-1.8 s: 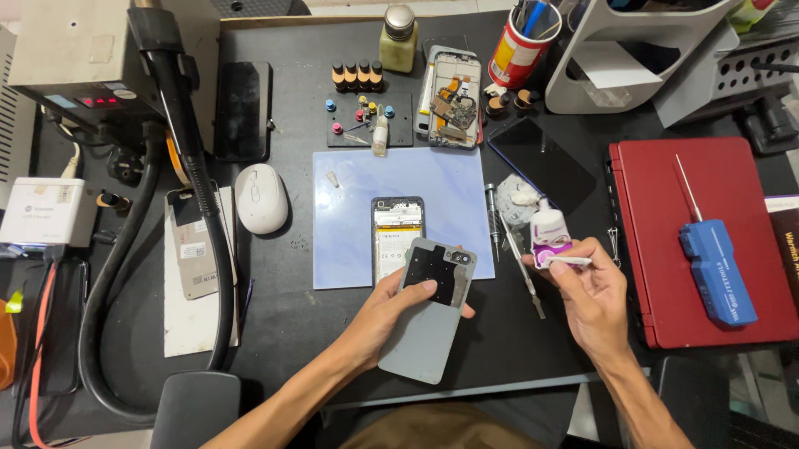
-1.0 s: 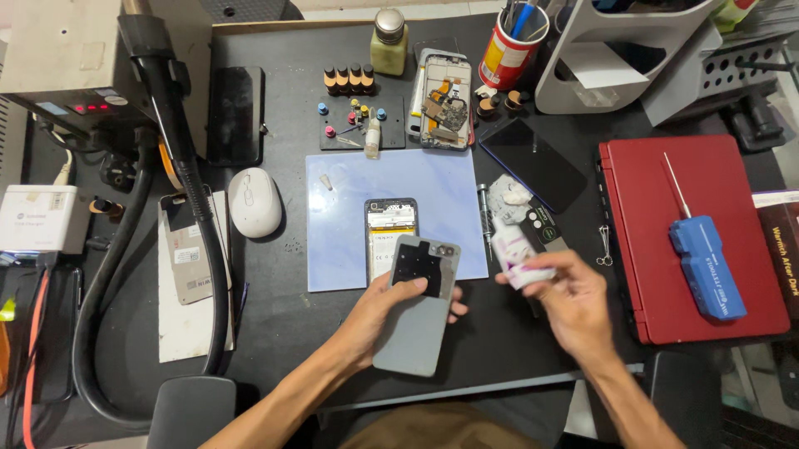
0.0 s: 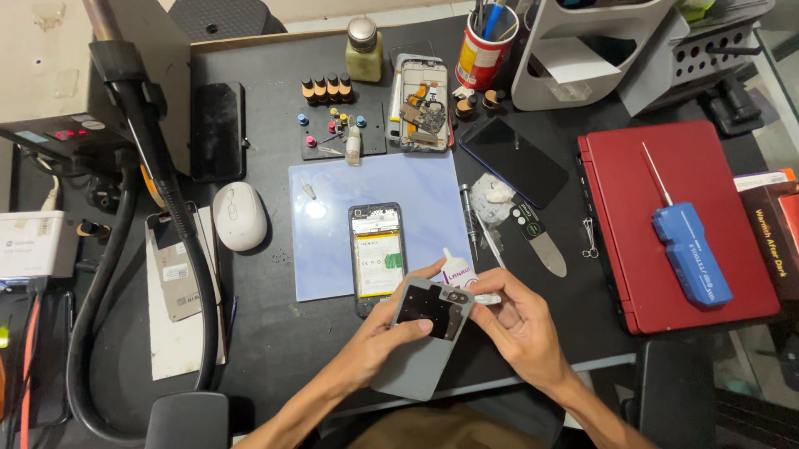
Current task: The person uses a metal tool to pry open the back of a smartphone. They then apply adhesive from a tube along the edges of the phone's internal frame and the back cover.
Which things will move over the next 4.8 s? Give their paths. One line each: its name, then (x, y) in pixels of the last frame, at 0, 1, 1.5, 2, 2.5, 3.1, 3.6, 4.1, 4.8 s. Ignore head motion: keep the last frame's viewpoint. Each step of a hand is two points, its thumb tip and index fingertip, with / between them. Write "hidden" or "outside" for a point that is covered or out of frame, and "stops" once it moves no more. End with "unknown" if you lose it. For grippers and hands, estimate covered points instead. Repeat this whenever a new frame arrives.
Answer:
white and purple adhesive tube: (463, 277) (474, 293) (464, 293) (466, 293) (466, 294) (467, 295) (471, 294) stops
left hand: (429, 328)/(440, 266) (433, 313)/(452, 292) stops
right hand: (472, 309)/(468, 294) (480, 303)/(479, 276) (465, 302)/(462, 277) (467, 303)/(465, 278) (470, 304)/(465, 277) (471, 304)/(467, 277) (473, 300)/(470, 275) stops

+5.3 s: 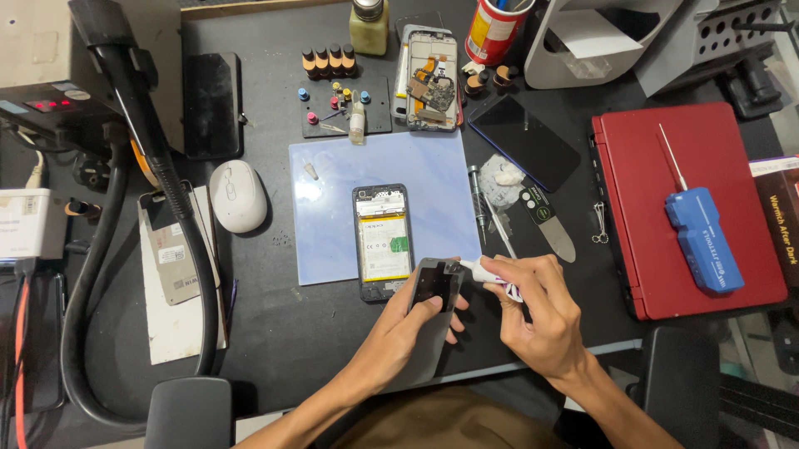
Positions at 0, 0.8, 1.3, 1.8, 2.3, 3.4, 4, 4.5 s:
gray phone back cover: (424, 322) (424, 320) (423, 319) (421, 318) (421, 317) (418, 311) (416, 308) (413, 305)
white and purple adhesive tube: (491, 276) (494, 274) (494, 273) (493, 276) (488, 280) (481, 285) (478, 287) (474, 290)
left hand: (437, 300)/(457, 265) (433, 298)/(453, 264) (430, 297)/(451, 264) (429, 294)/(448, 267) (425, 292)/(443, 269) (418, 286)/(436, 280) (414, 281)/(430, 271) (411, 281)/(423, 270)
right hand: (492, 283)/(489, 260) (496, 281)/(492, 257) (497, 282)/(494, 256) (496, 285)/(491, 260) (492, 289)/(486, 264) (486, 293)/(479, 269) (484, 296)/(475, 272) (480, 299)/(470, 276)

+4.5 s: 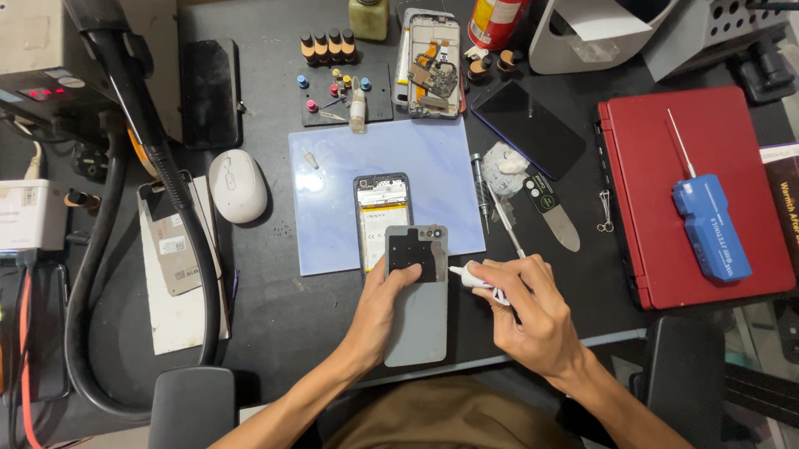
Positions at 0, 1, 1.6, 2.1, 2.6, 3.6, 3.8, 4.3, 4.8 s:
gray phone back cover: (416, 294) (411, 288) (408, 286) (402, 280) (399, 277) (386, 265) stops
white and purple adhesive tube: (478, 279) (473, 288) (470, 293) (466, 297) (463, 303) (457, 313) (457, 314) (457, 320) (456, 323)
left hand: (414, 271)/(425, 260) (406, 264)/(419, 253) (402, 260)/(412, 252) (396, 255)/(406, 245) (390, 251)/(402, 243) (375, 239)/(388, 228) (371, 238)/(385, 227) (366, 235)/(379, 226) (364, 236)/(378, 229)
right hand: (484, 288)/(474, 264) (477, 298)/(468, 271) (476, 302)/(467, 277) (472, 306)/(463, 282) (470, 311)/(460, 287) (468, 320)/(455, 297) (468, 322)/(453, 299) (469, 326)/(453, 304) (473, 330)/(452, 308)

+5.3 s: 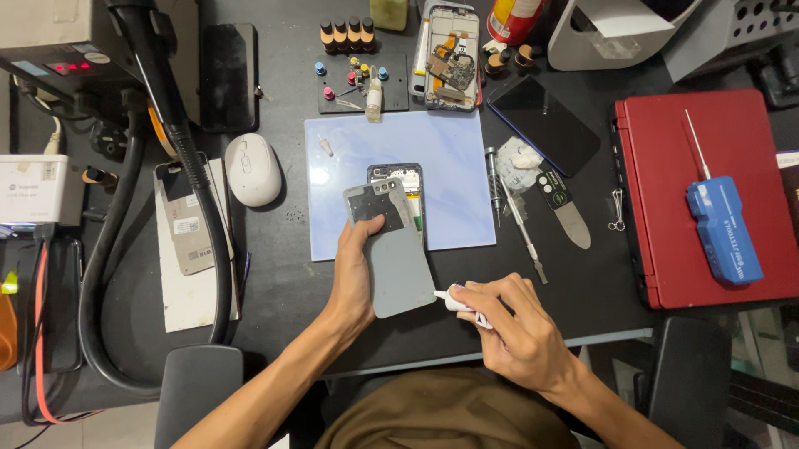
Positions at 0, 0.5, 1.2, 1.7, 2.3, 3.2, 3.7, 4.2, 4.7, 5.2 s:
white and purple adhesive tube: (463, 304) (455, 303) (450, 307) (451, 309) (463, 306) (458, 307) (451, 308) (447, 308) (445, 312) (442, 312)
left hand: (377, 220)/(390, 214) (379, 220)/(392, 213) (379, 220)/(392, 211) (377, 217)/(390, 209) (375, 218)/(389, 209) (376, 216)/(388, 208) (378, 216)/(390, 205) (380, 215)/(391, 201) stops
right hand: (475, 312)/(460, 289) (466, 311)/(452, 288) (466, 314)/(448, 291) (471, 317)/(450, 295) (472, 314)/(459, 291) (468, 314)/(454, 291) (461, 318)/(447, 295) (458, 316)/(444, 294) (460, 318)/(442, 296) (457, 320)/(439, 298)

